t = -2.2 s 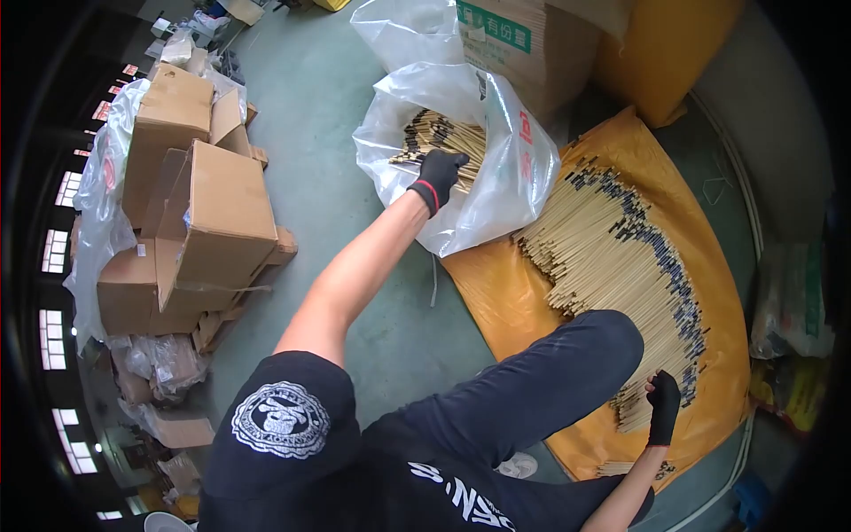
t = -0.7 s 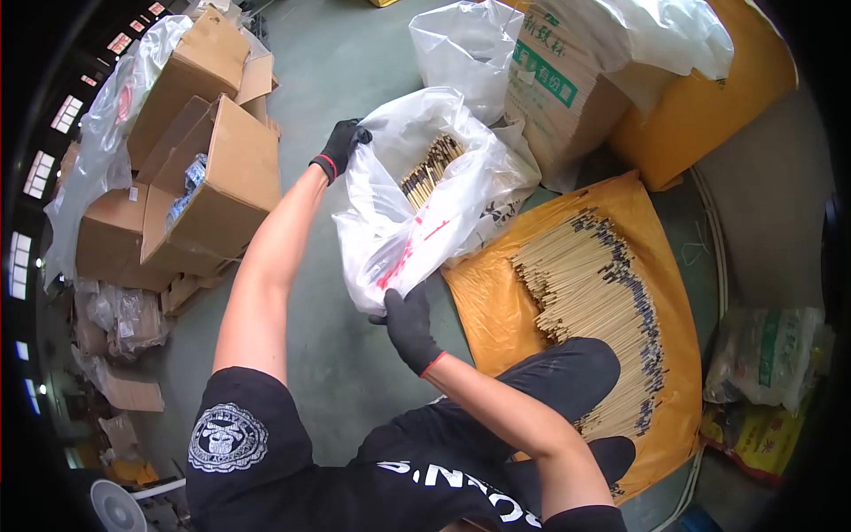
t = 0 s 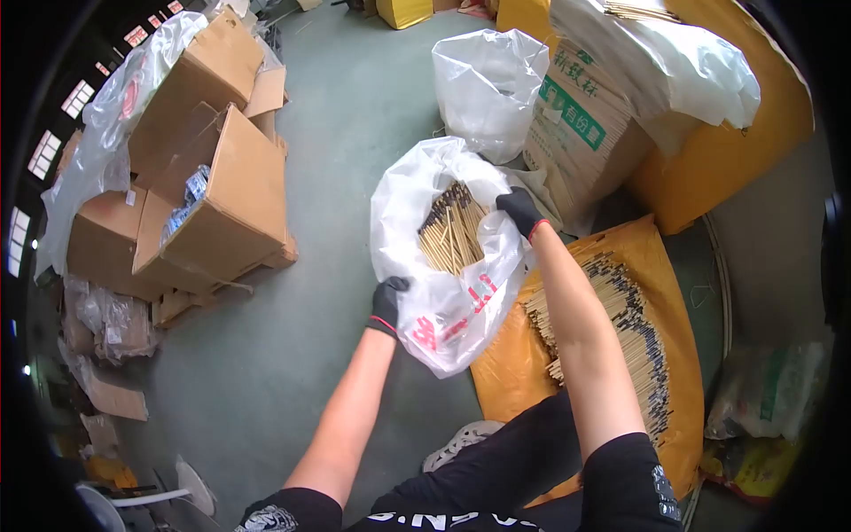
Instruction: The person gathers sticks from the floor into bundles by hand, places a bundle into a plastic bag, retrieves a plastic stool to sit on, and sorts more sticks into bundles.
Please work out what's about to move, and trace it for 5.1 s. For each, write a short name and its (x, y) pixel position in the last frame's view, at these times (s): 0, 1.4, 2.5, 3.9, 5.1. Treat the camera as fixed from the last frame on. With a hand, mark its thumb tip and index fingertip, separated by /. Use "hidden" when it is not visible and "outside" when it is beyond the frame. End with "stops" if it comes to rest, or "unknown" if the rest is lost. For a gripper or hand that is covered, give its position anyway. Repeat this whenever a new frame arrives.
clear plastic bag with red print, holding sticks: (449, 253) (475, 273) (481, 286) (489, 293) (489, 298)
left hand: (397, 280)/(402, 272) (487, 280)/(489, 261) (465, 236)/(459, 234) (446, 233)/(442, 231) (491, 263)/(442, 239)
right hand: (500, 194)/(504, 186) (550, 217)/(548, 193) (555, 249)/(558, 227) (558, 253)/(560, 236) (559, 253)/(562, 236)

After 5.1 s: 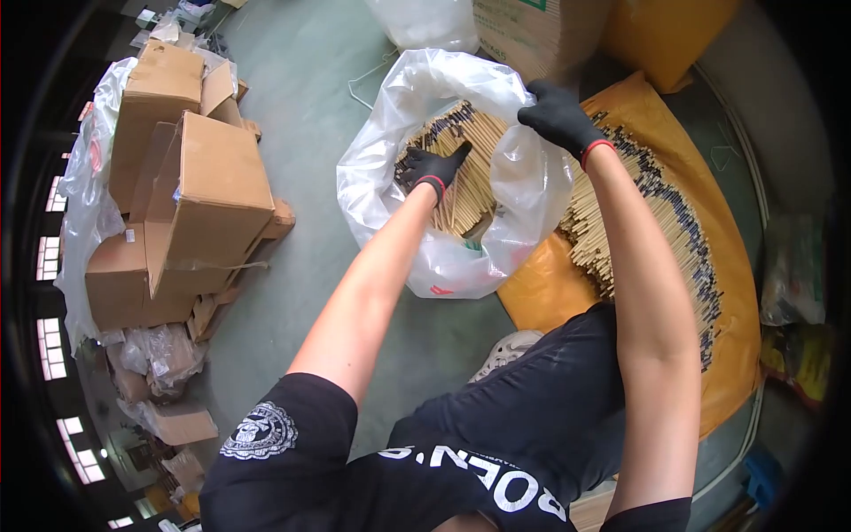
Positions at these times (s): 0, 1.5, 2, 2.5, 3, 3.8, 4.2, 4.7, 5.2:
clear plastic bag with red print, holding sticks: (452, 176) (498, 178) stops
bundle of black-tipped bamboo sticks: hidden (696, 349) (694, 352) (717, 407) outside (711, 436) (724, 428) (719, 423) (717, 433)
right hand: (526, 111)/(527, 95) (693, 314)/(705, 333) (685, 344)/(687, 350) (681, 432)/(691, 417) (694, 503)/(683, 492) (726, 416)/(727, 407) (736, 423)/(734, 420) (747, 417)/(745, 411) (747, 424)/(741, 422)

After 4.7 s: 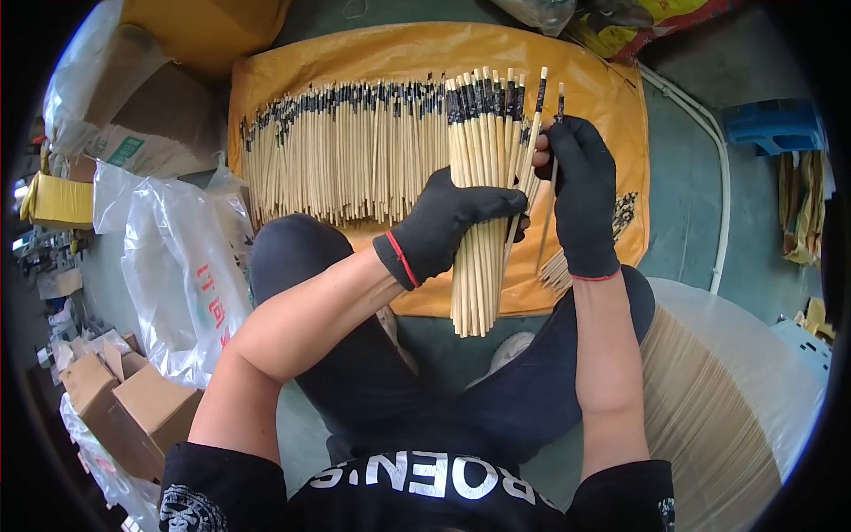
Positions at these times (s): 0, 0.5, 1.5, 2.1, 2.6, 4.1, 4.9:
bundle of black-tipped bamboo sticks: (483, 202) (499, 214) (491, 201) (492, 197) (493, 185) stops
left hand: (516, 201)/(518, 200) (536, 208)/(542, 197) (506, 202)/(514, 195) (507, 195)/(509, 186) (504, 180)/(511, 173) (504, 168)/(505, 159) (501, 180)/(507, 174)
right hand: (559, 128)/(547, 128) (567, 135)/(559, 145) (531, 142)/(535, 121) (532, 141)/(532, 125) (529, 139)/(526, 125) (521, 139)/(521, 128) (522, 141)/(520, 130)

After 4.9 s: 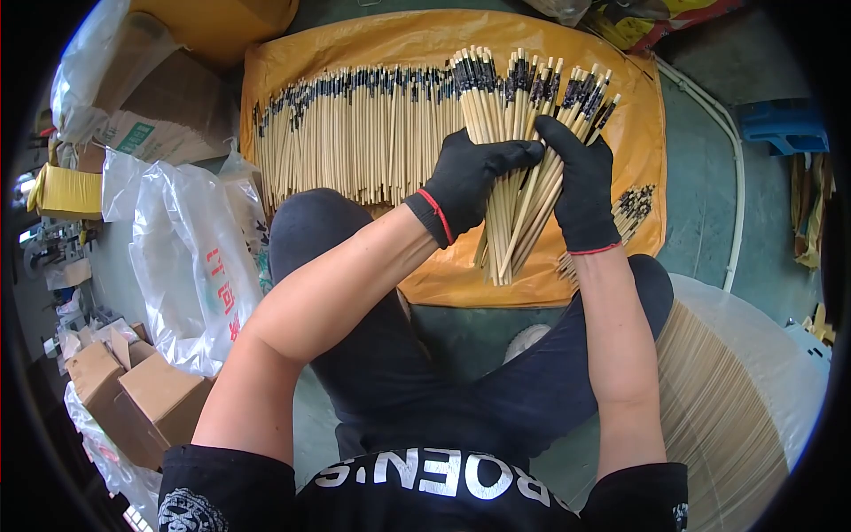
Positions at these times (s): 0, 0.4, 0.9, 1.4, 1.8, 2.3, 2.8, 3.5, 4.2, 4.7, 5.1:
bundle of black-tipped bamboo sticks: (516, 160) (519, 159) (535, 165) (533, 167) (539, 158) (544, 172) (475, 126) (547, 189) stops
left hand: (526, 162)/(531, 157) (532, 146)/(534, 141) (546, 158)/(548, 159) (541, 155)/(546, 155) (549, 162)/(542, 149) (539, 154)/(552, 152) (506, 105)/(508, 101) (560, 169)/(558, 163) (555, 181)/(550, 173) (548, 179)/(543, 173) (549, 162)/(553, 167)
right hand: (548, 121)/(545, 112) (560, 129)/(553, 119) (571, 133)/(580, 123) (575, 128)/(588, 115) (565, 125)/(583, 110) (578, 130)/(589, 118) (644, 195)/(648, 196) (588, 155)/(581, 147) (566, 151)/(571, 135) (561, 147)/(564, 130) (571, 144)/(576, 132)

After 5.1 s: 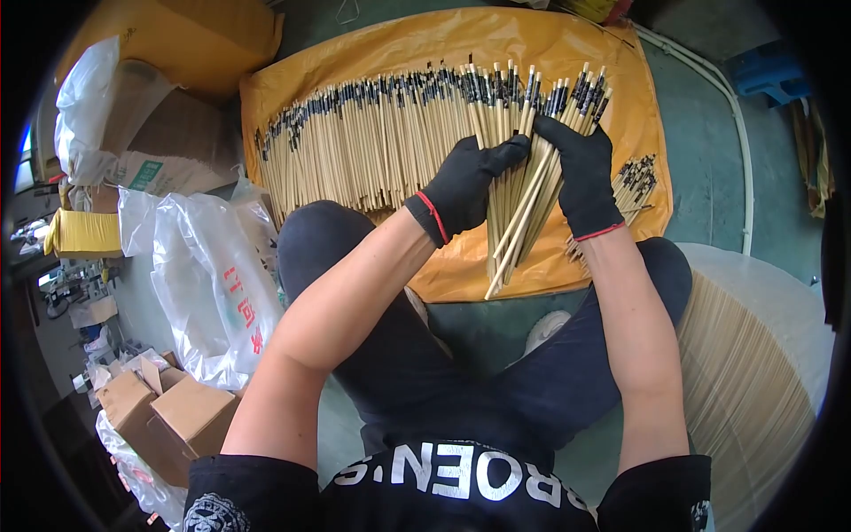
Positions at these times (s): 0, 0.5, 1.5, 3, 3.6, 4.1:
bundle of black-tipped bamboo sticks: (525, 166) (533, 172) (548, 149) (200, 307) (225, 301) hidden
left hand: (520, 139)/(528, 145) (538, 174)/(539, 160) (551, 188)/(520, 119) (207, 293)/(209, 294) (219, 280)/(225, 290) (441, 238)/(413, 215)
right hand: (543, 119)/(548, 107) (541, 120)/(540, 109) (539, 121)/(540, 107) (485, 103)/(479, 106) (447, 139)/(447, 137) (461, 205)/(444, 179)

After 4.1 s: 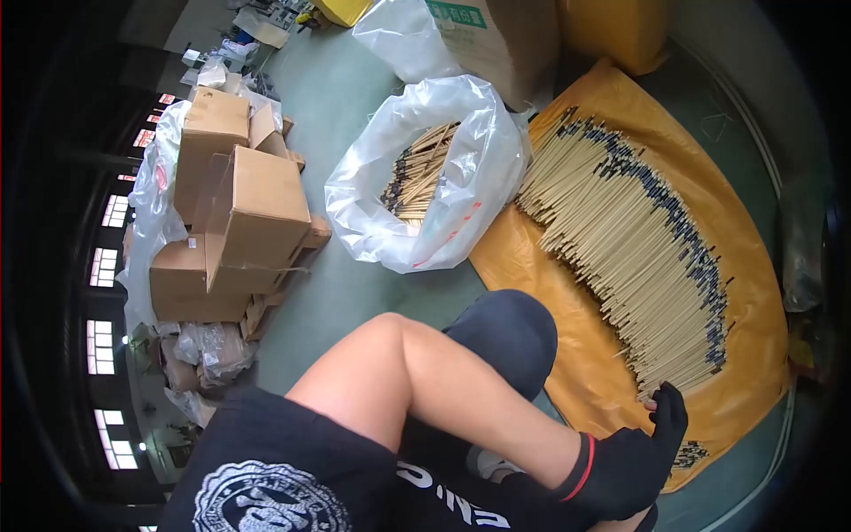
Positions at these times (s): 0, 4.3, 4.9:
left hand: (649, 442)/(655, 412) (210, 74)/(213, 72) (219, 47)/(222, 48)
right hand: (656, 409)/(668, 384) (245, 19)/(249, 20) (262, 1)/(264, 2)

